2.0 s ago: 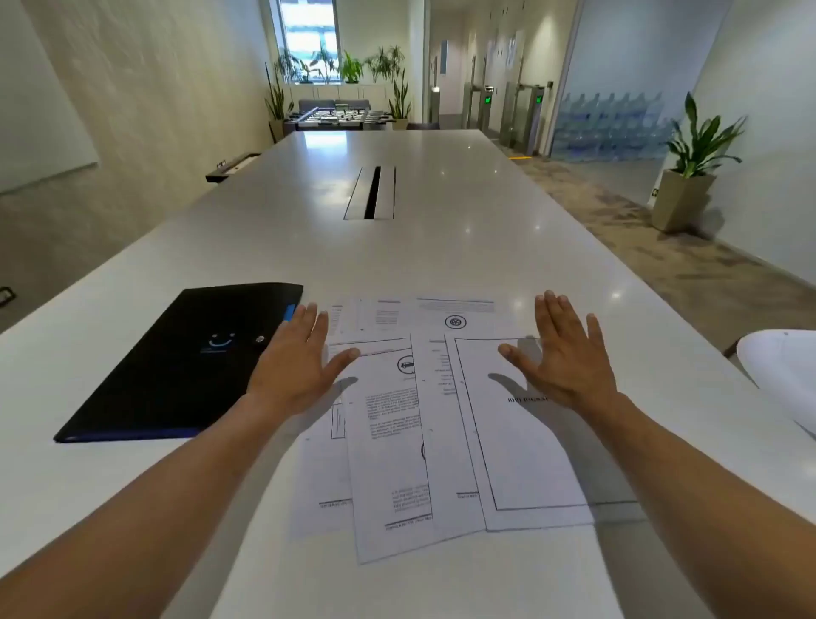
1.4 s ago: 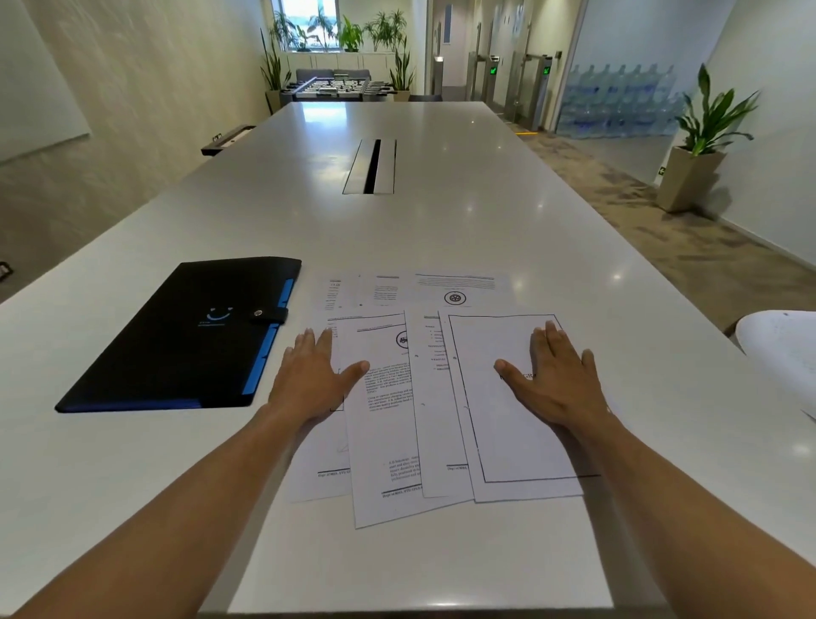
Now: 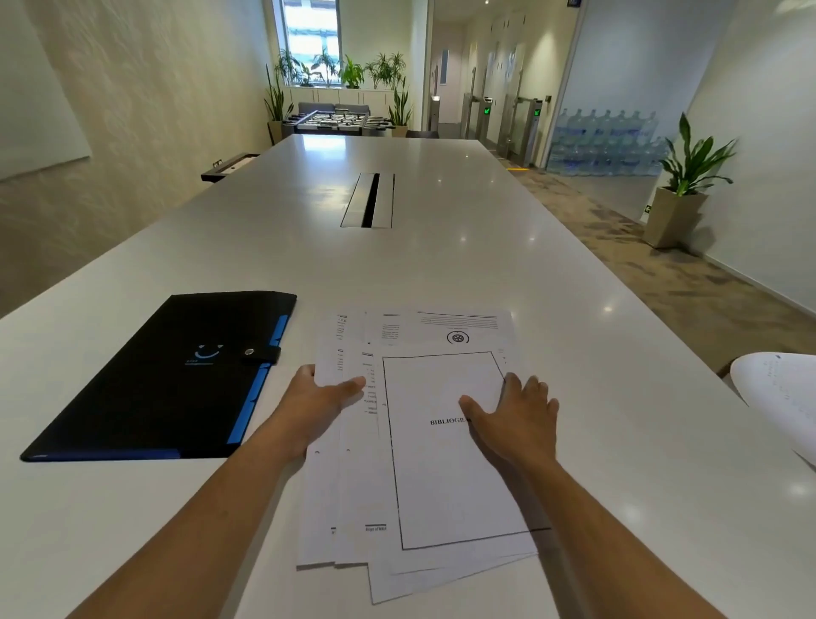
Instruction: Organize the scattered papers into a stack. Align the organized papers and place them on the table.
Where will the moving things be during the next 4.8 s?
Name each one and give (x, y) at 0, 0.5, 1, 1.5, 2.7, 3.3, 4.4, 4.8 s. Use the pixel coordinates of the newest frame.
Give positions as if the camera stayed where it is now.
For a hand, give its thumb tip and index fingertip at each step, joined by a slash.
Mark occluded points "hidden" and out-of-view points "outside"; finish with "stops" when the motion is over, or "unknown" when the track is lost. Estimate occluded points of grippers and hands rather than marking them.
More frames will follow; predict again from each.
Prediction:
stack of white printed papers: (421, 440) (436, 443) (437, 379) (458, 162) (433, 286) stops
left hand: (364, 380)/(332, 367) (401, 401)/(377, 368) (387, 351)/(366, 302) (379, 192)/(348, 143) (393, 269)/(397, 261) (403, 302)/(393, 282) (386, 259)/(364, 233) (390, 222)/(364, 142)
right hand: (466, 396)/(511, 378) (454, 398)/(494, 372) (490, 349)/(493, 342) (514, 202)/(539, 164) (469, 311)/(475, 276) (465, 342)/(468, 307) (481, 291)/(513, 242) (491, 243)/(536, 159)

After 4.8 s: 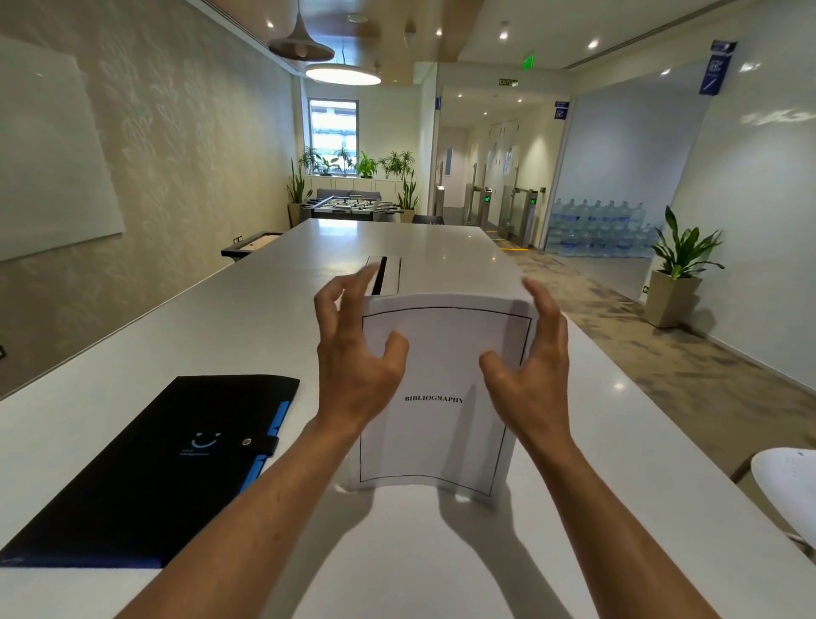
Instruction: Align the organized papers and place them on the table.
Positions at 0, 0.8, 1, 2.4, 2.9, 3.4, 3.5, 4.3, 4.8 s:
stack of white printed papers: (435, 398) (435, 392) (436, 390) (436, 355) (445, 395) (427, 400) (424, 390) (418, 414) (417, 420)
left hand: (393, 330)/(372, 263) (385, 326)/(350, 281) (384, 348)/(354, 310) (395, 389)/(358, 373) (334, 391)/(316, 373) (337, 392)/(337, 381) (336, 386)/(332, 372) (340, 374)/(327, 334) (339, 384)/(326, 353)
right hand: (488, 350)/(526, 279) (495, 350)/(541, 292) (488, 384)/(522, 334) (475, 435)/(491, 413) (519, 428)/(527, 399) (507, 405)/(511, 379) (504, 395)/(515, 366) (508, 389)/(523, 349) (507, 394)/(510, 378)

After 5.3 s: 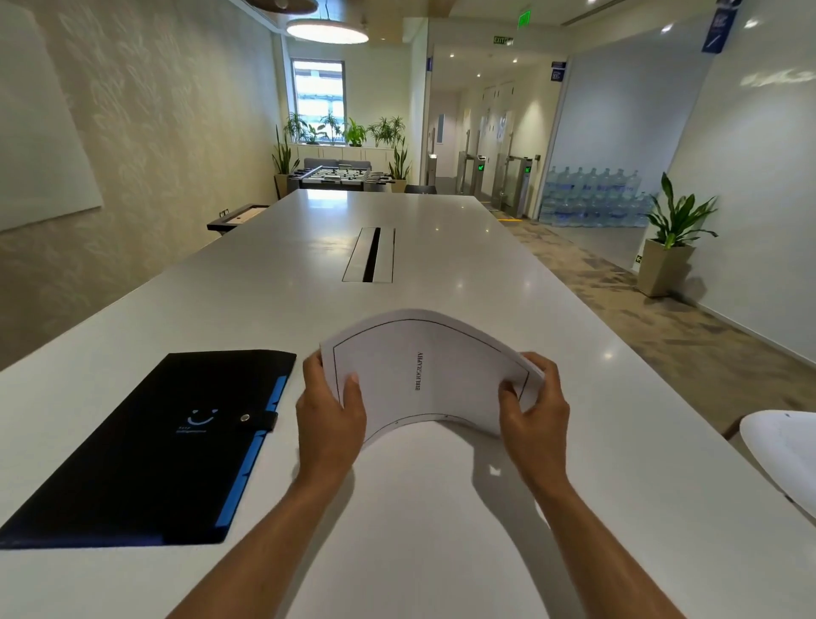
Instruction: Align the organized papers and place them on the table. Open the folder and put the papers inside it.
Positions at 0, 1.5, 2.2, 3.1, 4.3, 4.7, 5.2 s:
stack of white printed papers: (422, 371) (399, 359) (424, 355) (412, 417) (409, 434) stops
black folder with blue dividers: (172, 440) (172, 440) (172, 440) (172, 440) (163, 442) (162, 440) (155, 442)
left hand: (353, 371)/(331, 346) (363, 371)/(328, 360) (381, 347)/(364, 320) (363, 420)/(346, 390) (224, 429)/(218, 408) (221, 436)/(218, 409) (225, 426)/(219, 409)
right hand: (502, 383)/(515, 357) (452, 415)/(465, 389) (474, 387)/(484, 358) (463, 441)/(466, 403) (270, 435)/(269, 416) (231, 426)/(254, 421) (234, 412)/(246, 413)

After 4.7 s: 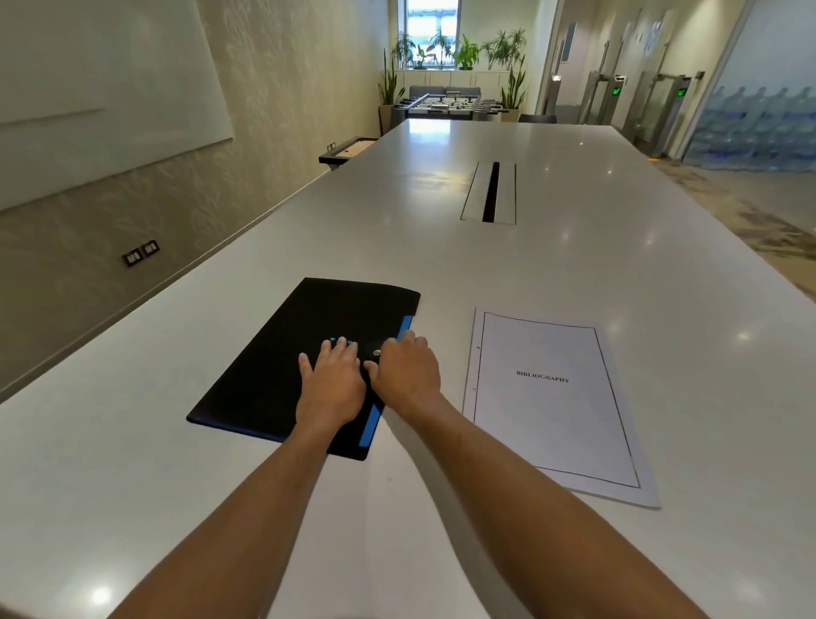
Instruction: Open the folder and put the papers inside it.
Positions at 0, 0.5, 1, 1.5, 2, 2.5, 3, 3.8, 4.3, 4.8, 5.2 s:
stack of white printed papers: (546, 392) (546, 392) (546, 392) (546, 392) (546, 392) (546, 392) (546, 392) (544, 395) (542, 395) (544, 393) (548, 347)
black folder with blue dividers: (319, 361) (315, 362) (318, 362) (330, 343) (361, 330) (374, 330) (391, 348) (379, 362) stops
left hand: (356, 363)/(352, 337) (361, 355)/(353, 337) (387, 367)/(372, 341) (381, 326)/(382, 310) (423, 335)/(379, 268) (390, 335)/(382, 263) (394, 312)/(414, 290) (477, 398)/(422, 364) (472, 398)/(420, 366) (474, 399)/(420, 371) (421, 359)/(418, 356)
right hand: (367, 355)/(386, 354) (370, 343)/(379, 345) (423, 341)/(425, 325) (447, 344)/(440, 327) (459, 328)/(454, 308) (469, 329)/(463, 308) (489, 328)/(476, 321) (613, 392)/(642, 406) (595, 382)/(615, 399) (605, 409)/(609, 390) (610, 366)/(616, 336)

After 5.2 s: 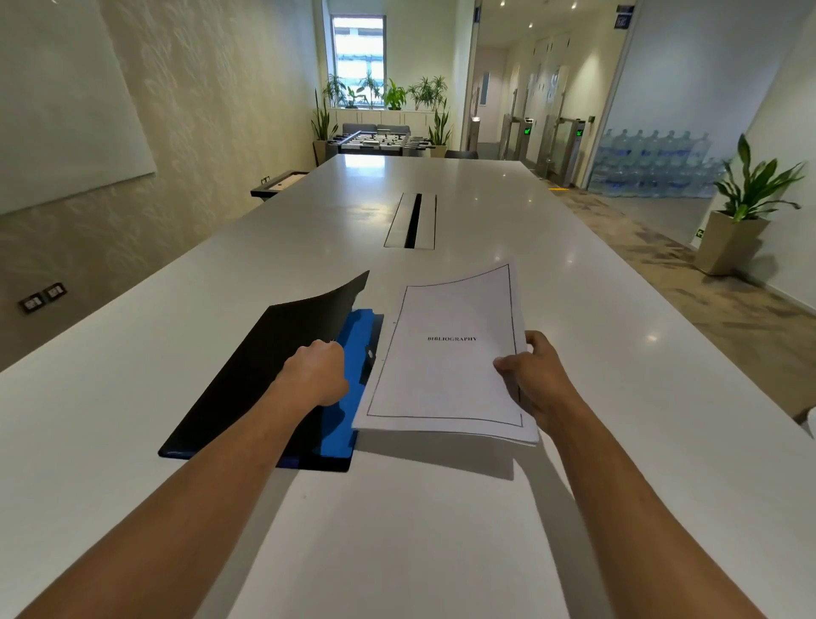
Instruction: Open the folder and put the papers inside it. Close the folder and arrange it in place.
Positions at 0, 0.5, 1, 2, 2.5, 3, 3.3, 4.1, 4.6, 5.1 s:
stack of white printed papers: (450, 355) (414, 370) (429, 362) hidden hidden hidden hidden hidden hidden hidden
black folder with blue dividers: (283, 376) (310, 382) (345, 384) (376, 397) (378, 399) (376, 399) (377, 399) (383, 397) (402, 351) (385, 289)
left hand: (336, 377)/(332, 374) (376, 370)/(375, 377) (405, 364)/(402, 369) (453, 391)/(452, 354) (434, 392)/(432, 361) (437, 390)/(441, 375) (434, 393)/(442, 375) (355, 371)/(323, 358) (347, 340)/(335, 329) (336, 304)/(336, 300)
right hand: (499, 365)/(504, 339) (453, 370)/(454, 343) (451, 359)/(461, 338) (469, 374)/(485, 358) (444, 394)/(446, 372) (441, 397)/(440, 382) (441, 398)/(439, 381) (433, 405)/(453, 412) (453, 368)/(468, 337) (416, 310)/(432, 291)

